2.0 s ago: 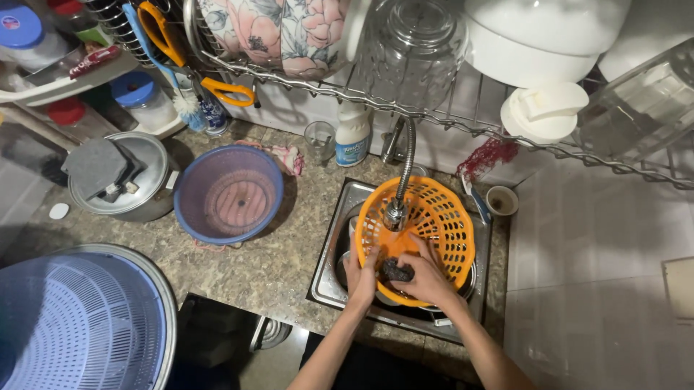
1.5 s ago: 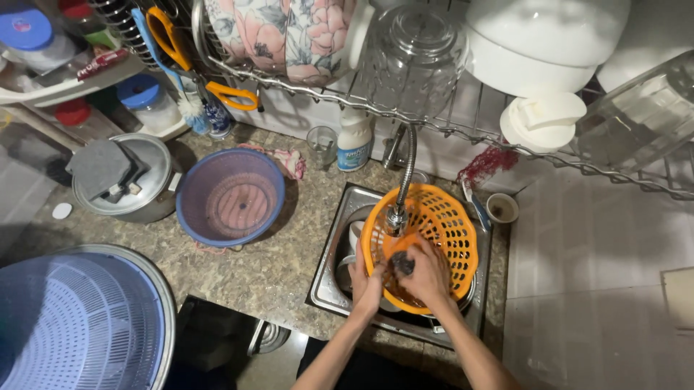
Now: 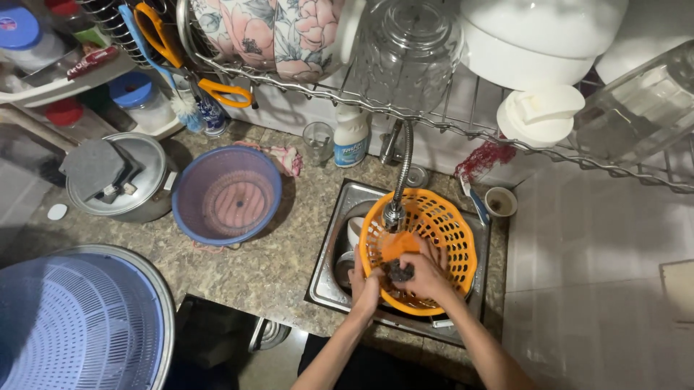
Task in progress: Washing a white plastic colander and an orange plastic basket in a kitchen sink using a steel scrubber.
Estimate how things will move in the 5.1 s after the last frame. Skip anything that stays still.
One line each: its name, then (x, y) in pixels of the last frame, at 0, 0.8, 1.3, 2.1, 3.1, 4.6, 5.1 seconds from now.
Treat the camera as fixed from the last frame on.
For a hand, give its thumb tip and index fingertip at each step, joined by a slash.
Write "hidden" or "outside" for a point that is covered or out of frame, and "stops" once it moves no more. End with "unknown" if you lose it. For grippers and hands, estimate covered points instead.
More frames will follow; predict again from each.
orange plastic basket: (418, 250) (411, 251) (403, 248) (406, 245) (406, 239) (405, 261) (397, 266)
steel scrubber: (399, 271) (407, 249) (403, 243) (387, 262) (400, 251) (368, 283) (395, 251)
left hand: (380, 273)/(356, 245) (375, 276)/(349, 246) (369, 275)/(338, 252) (371, 273)/(339, 246) (367, 260)/(339, 229) (355, 244)/(370, 259) (280, 232)/(274, 214)
right hand: (397, 289)/(405, 269) (399, 258)/(414, 247) (393, 255)/(403, 241) (384, 281)/(388, 258) (402, 271)/(393, 251) (369, 296)/(389, 271) (396, 263)/(407, 254)

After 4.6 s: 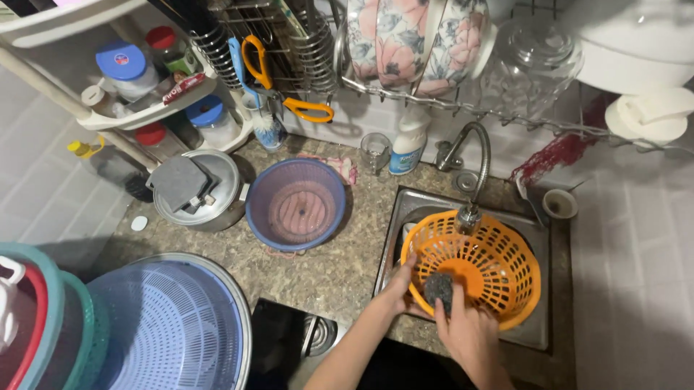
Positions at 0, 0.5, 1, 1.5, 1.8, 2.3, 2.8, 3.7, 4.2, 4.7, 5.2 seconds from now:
orange plastic basket: (471, 269) (464, 273) (472, 276) (472, 277) (462, 274) (478, 250) (494, 262) (460, 266) (481, 284) (469, 286) (479, 290)
steel scrubber: (438, 289) (461, 258) (472, 270) (472, 267) (459, 271) (462, 275) (473, 237) (455, 260) (474, 257) (463, 274) (478, 256)
purple-blue round colander: (296, 204) (296, 204) (290, 191) (295, 205) stops
left hand: (416, 252)/(428, 267) (346, 241)/(339, 224) (311, 216)/(307, 211) (331, 251)/(328, 231) (392, 256)/(406, 273) (430, 274)/(435, 259) (444, 284)/(436, 252) (422, 284)/(410, 250) (434, 301)/(424, 270) (425, 302)/(419, 278) (430, 300)/(426, 270)
right hand: (440, 302)/(459, 278) (463, 270)/(474, 261) (468, 284)/(482, 272) (467, 282)/(483, 270) (458, 283)/(471, 274) (463, 296)/(472, 275) (472, 248)/(486, 233) (457, 276)/(459, 270) (459, 264)/(497, 239) (451, 294)/(451, 261) (467, 267)/(480, 250)

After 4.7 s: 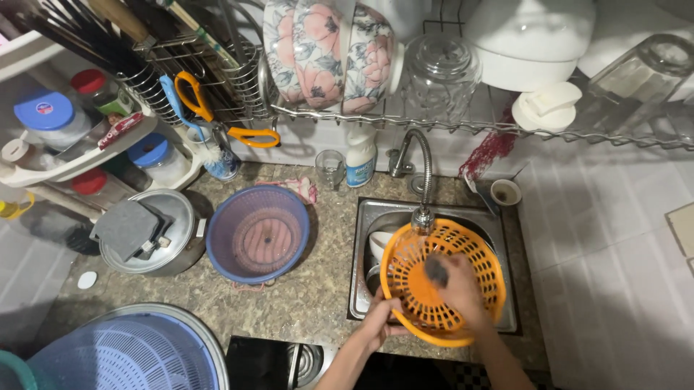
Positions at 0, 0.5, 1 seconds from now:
orange plastic basket: (442, 282) (452, 283) (441, 266)
steel scrubber: (436, 271) (447, 251) (432, 246)
left hand: (403, 305)/(395, 282) (408, 303)/(401, 273) (399, 292)/(396, 267)
right hand: (428, 292)/(423, 260) (439, 263)/(448, 245) (424, 258)/(428, 237)

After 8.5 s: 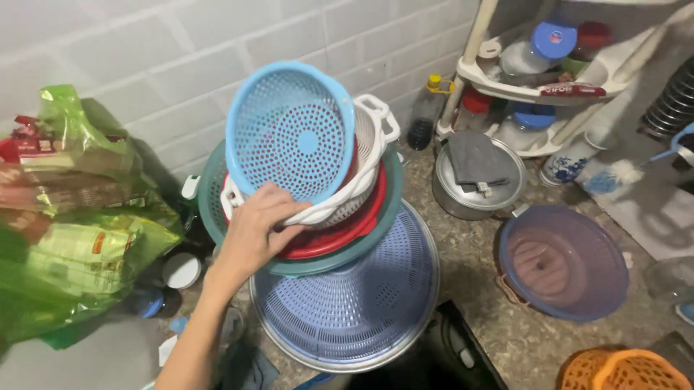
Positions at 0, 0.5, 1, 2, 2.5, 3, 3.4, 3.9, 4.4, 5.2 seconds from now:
white oval colander with handles: (345, 206) (339, 197) (457, 163) (573, 293) (560, 281) stops
nested light blue, red and white colanders: (298, 141) (292, 151) (394, 102) (577, 239) (581, 226) (406, 243) (250, 179) (285, 187) (283, 184) hidden
left hand: (301, 231)/(306, 204) (314, 219)/(316, 205) (410, 224)/(415, 198) (586, 293)/(575, 279) (580, 282)/(565, 265) (350, 319)/(340, 292) (246, 255)/(237, 245) (302, 254)/(306, 223) (458, 375)/(464, 360) outside

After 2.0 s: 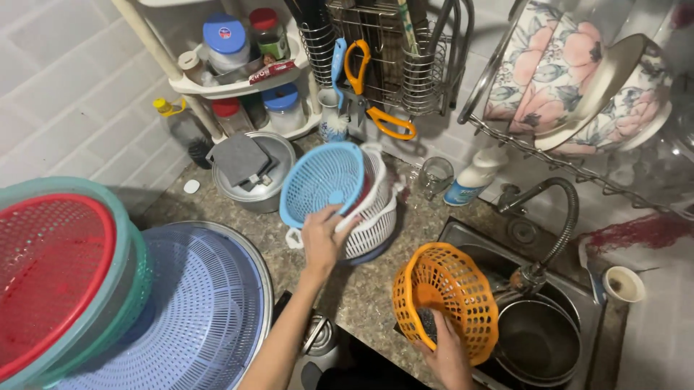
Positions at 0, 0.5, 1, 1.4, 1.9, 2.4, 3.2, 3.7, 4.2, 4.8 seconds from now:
orange plastic basket: (446, 302) (447, 306) (440, 301) (429, 304) (429, 307) (425, 304) (498, 314) (528, 323) (538, 317) (531, 313)
steel scrubber: (427, 324) (427, 325) (419, 324) (399, 329) (399, 331) (405, 333) (472, 347) (535, 294) (512, 303) (492, 301)
nested light blue, red and white colanders: (329, 186) (287, 184) (118, 288) outside outside outside hidden hidden hidden hidden
left hand: (358, 223)/(350, 216) (314, 226)/(300, 219) outside/(40, 386) outside (43, 357)/(25, 325) (269, 362)/(277, 343) (442, 319)/(447, 316) (472, 331)/(476, 322) (480, 329)/(480, 310) (474, 321)/(477, 310)
right hand: (419, 342)/(434, 309) (417, 342)/(430, 309) (410, 336)/(424, 308) (397, 346)/(406, 312) (395, 346)/(404, 314) (399, 345)/(404, 319) (461, 357)/(475, 325) (531, 311)/(543, 287) (505, 309)/(508, 290) (495, 307)/(502, 294)

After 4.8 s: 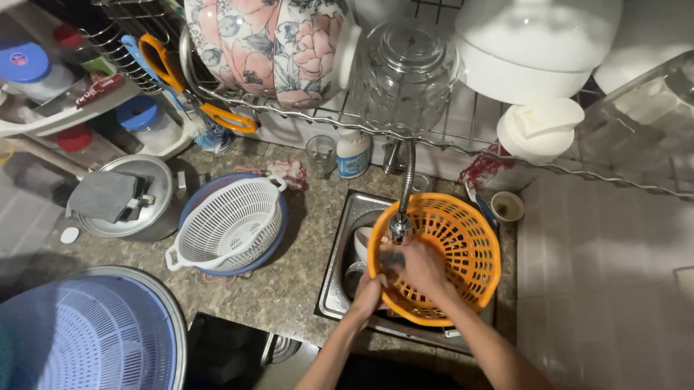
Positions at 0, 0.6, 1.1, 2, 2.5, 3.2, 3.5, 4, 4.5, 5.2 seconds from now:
orange plastic basket: (434, 259) (452, 259) (414, 240) (405, 269) (425, 283) (429, 283) (434, 284) (416, 275) (404, 265) (407, 269)
steel scrubber: (391, 260) (414, 241) (427, 238) (401, 269) (416, 254) (404, 272) (393, 287) (393, 299) (390, 274) (399, 259)
left hand: (386, 283)/(390, 271) (399, 278)/(401, 261) (379, 272)/(375, 253) (363, 285)/(369, 277) (380, 298)/(376, 282) (382, 291)/(382, 277) (387, 293)/(385, 276) (371, 283)/(384, 279) (362, 285)/(360, 263) (361, 283)/(362, 264)
right hand: (394, 265)/(399, 251) (404, 259)/(408, 238) (422, 256)/(426, 230) (397, 279)/(401, 256) (413, 265)/(414, 248) (414, 281)/(405, 261) (397, 296)/(386, 273) (397, 315)/(392, 285) (392, 285)/(394, 264) (398, 273)/(403, 254)

